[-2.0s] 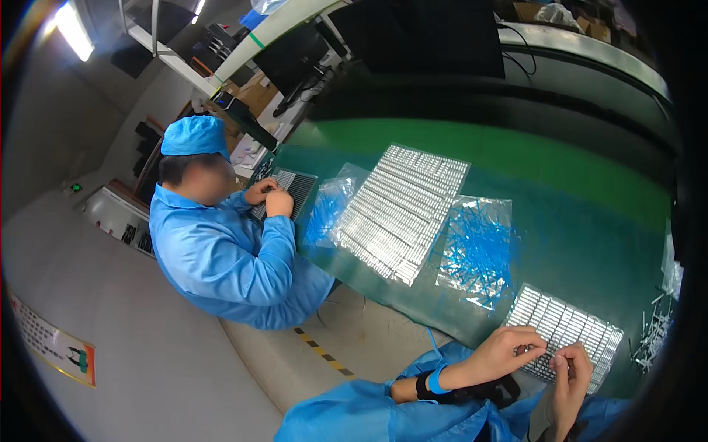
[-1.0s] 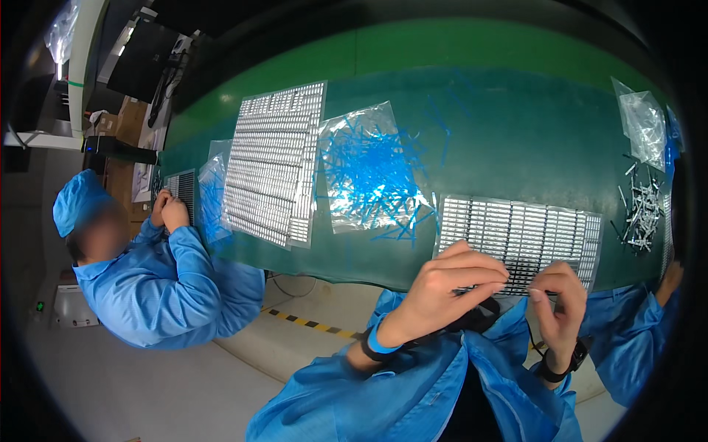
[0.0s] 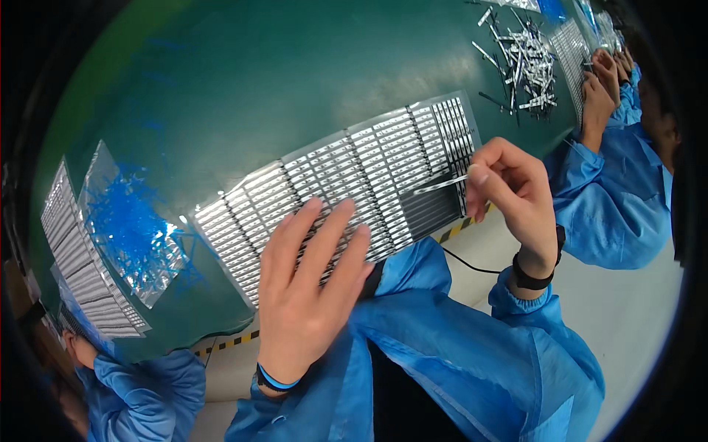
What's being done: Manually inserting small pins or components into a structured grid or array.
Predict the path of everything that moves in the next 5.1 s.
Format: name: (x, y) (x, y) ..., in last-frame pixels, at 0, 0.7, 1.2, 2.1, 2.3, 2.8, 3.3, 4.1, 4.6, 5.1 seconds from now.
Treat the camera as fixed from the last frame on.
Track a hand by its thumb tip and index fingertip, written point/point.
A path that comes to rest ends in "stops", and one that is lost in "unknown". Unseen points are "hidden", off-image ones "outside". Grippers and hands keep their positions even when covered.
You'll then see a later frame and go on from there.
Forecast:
thin white LED strip with dark back: (439, 185) (426, 196) (423, 197) (423, 191) (422, 190) (427, 182) hidden hidden hidden hidden
thin white LED strip with dark back: (494, 102) (494, 102) (494, 102) (494, 102) (494, 102) (494, 102) (494, 102) (476, 102) (453, 171) (404, 279)
left hand: (350, 264)/(354, 235) (382, 265)/(389, 217) (382, 264)/(388, 217) (387, 262)/(391, 211) (394, 262)/(392, 208) (414, 252)/(410, 197) (418, 236)/(403, 185) (395, 263)/(384, 214) (390, 288)/(378, 247) (388, 283)/(392, 250)
right hand: (474, 170)/(470, 177) (459, 181)/(460, 188) (456, 181)/(457, 188) (452, 182)/(457, 188) (451, 182)/(457, 185) (453, 176)/(454, 182) (437, 205)/(434, 171) (487, 114)/(495, 110) (441, 226)/(448, 216) (409, 284)/(404, 269)

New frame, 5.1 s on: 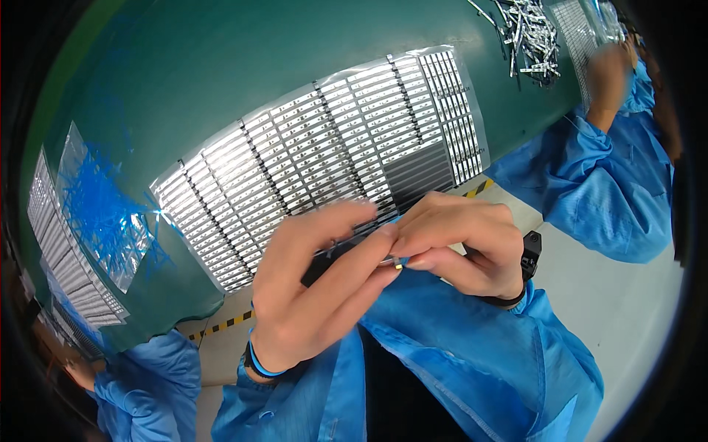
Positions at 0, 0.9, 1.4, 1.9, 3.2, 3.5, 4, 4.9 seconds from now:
thin white LED strip with dark back: (393, 262) (392, 251) hidden hidden (477, 151) (445, 160) (441, 163) (448, 156)
left hand: (377, 265)/(381, 226) (365, 259)/(367, 239) (368, 282)/(374, 266) (197, 346)/(176, 332) (62, 334)/(50, 268) (375, 255)/(385, 207) (379, 236)/(398, 186) (413, 234)/(413, 171)
right hand: (401, 268)/(395, 249) (419, 237)/(414, 233) (428, 213)/(419, 206) (553, 231)/(545, 216) (516, 142)/(511, 150) (485, 146)/(481, 155) (476, 152)/(472, 158) (466, 149)/(469, 157)

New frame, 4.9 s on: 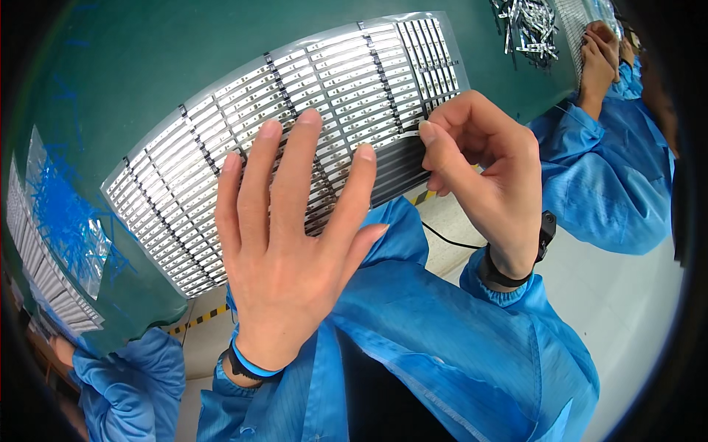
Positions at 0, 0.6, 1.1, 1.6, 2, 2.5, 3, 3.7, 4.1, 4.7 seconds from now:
thin white LED strip with dark back: hidden hidden hidden (479, 43) (467, 48) (422, 118) (336, 244) (345, 245) (352, 246) (362, 225)
left hand: (368, 227)/(363, 157) (398, 210)/(397, 143) (382, 213)/(372, 149) (355, 226)/(337, 185) (332, 253)/(314, 218) (340, 287)/(334, 266) (304, 268)/(305, 246) (340, 301)/(341, 287) (320, 264)/(312, 246) (136, 344)/(121, 331)
right hand: (426, 129)/(431, 138) (509, 80)/(498, 119) (511, 71)/(516, 73) (490, 76)/(493, 77) (480, 77)/(484, 79) (375, 272)/(375, 262) (368, 233)/(367, 225) (347, 268)/(337, 256) (385, 254)/(384, 237) (503, 219)/(501, 205)

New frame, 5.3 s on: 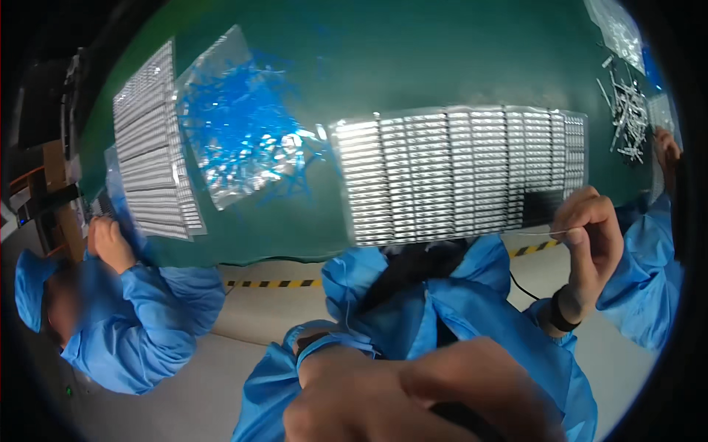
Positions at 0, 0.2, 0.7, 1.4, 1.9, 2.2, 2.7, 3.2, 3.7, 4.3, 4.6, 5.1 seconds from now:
thin white LED strip with dark back: (537, 233) (534, 238) (529, 239) (524, 238) (521, 224) (539, 200) (542, 212) (548, 209) (531, 211) (532, 210) (532, 208) hidden
left hand: outside outside outside outside (147, 239)/(151, 263) (144, 246)/(150, 260) (455, 227)/(482, 249) (501, 289)/(505, 277) (473, 252)/(502, 219) (475, 253)/(508, 215) (477, 254)/(511, 216) (510, 254)/(534, 214)
right hand: (569, 229)/(571, 226) (560, 235)/(563, 231) (552, 235)/(556, 229) (548, 238)/(552, 232) (552, 218)/(556, 215) (566, 203)/(563, 204) (570, 205)/(568, 209) (577, 206)/(576, 208) (556, 208)/(556, 212) (555, 207)/(555, 211) (552, 208)/(552, 211) (599, 206)/(588, 206)

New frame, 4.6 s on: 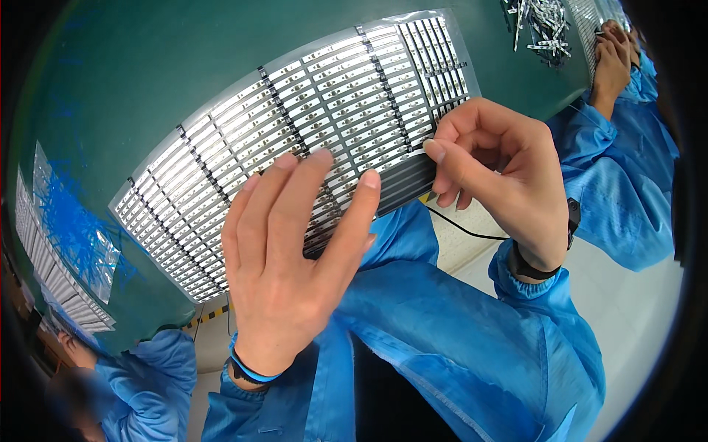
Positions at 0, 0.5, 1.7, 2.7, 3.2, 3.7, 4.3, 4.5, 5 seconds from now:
clear grid sheet filled with white strips: (302, 149) (302, 149) (350, 173) (358, 109) (242, 99) (259, 103) stops
thin white LED strip with dark back: hidden hidden hidden hidden hidden hidden (532, 44) (539, 40) (520, 26)
left hand: (349, 242)/(369, 184) (398, 225)/(409, 166) (251, 259)/(171, 218) (145, 232)/(112, 209) (295, 267)/(286, 236) outside unknown
right hand: (433, 148)/(437, 150) (515, 122)/(496, 125) (507, 153)/(504, 172) (516, 93)/(505, 110) (454, 64)/(447, 69) (542, 48)/(548, 45) (540, 44)/(535, 46) (547, 50)/(542, 51) (546, 54)/(550, 57)

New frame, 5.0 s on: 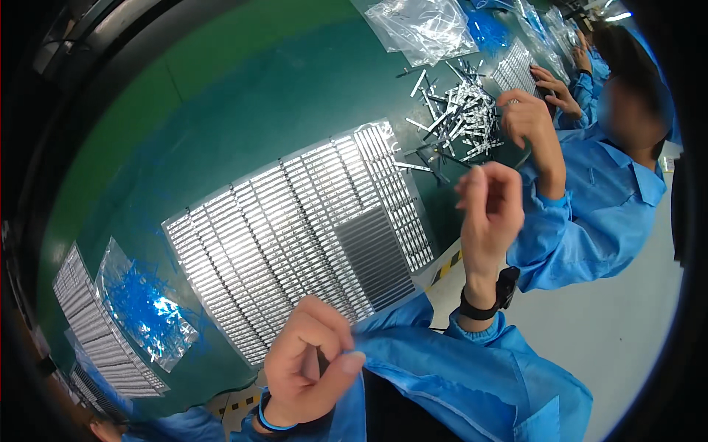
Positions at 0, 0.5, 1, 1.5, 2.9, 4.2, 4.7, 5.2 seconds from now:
thin white LED strip with dark back: (451, 158) (372, 295) (323, 301) (308, 302) hidden (313, 355) hidden hidden
left hand: (361, 357)/(337, 359) (357, 317)/(361, 279) (331, 316)/(337, 302) (311, 307)/(307, 294) (274, 374)/(264, 367) (310, 352)/(307, 331) (169, 338)/(150, 326) (317, 326)/(308, 307)
right hand: (471, 172)/(476, 171) (384, 314)/(394, 305) (357, 300)/(354, 289) (350, 308)/(345, 297) (373, 298)/(376, 293) (339, 347)/(323, 337) (367, 307)/(364, 299) (356, 300)/(350, 289)

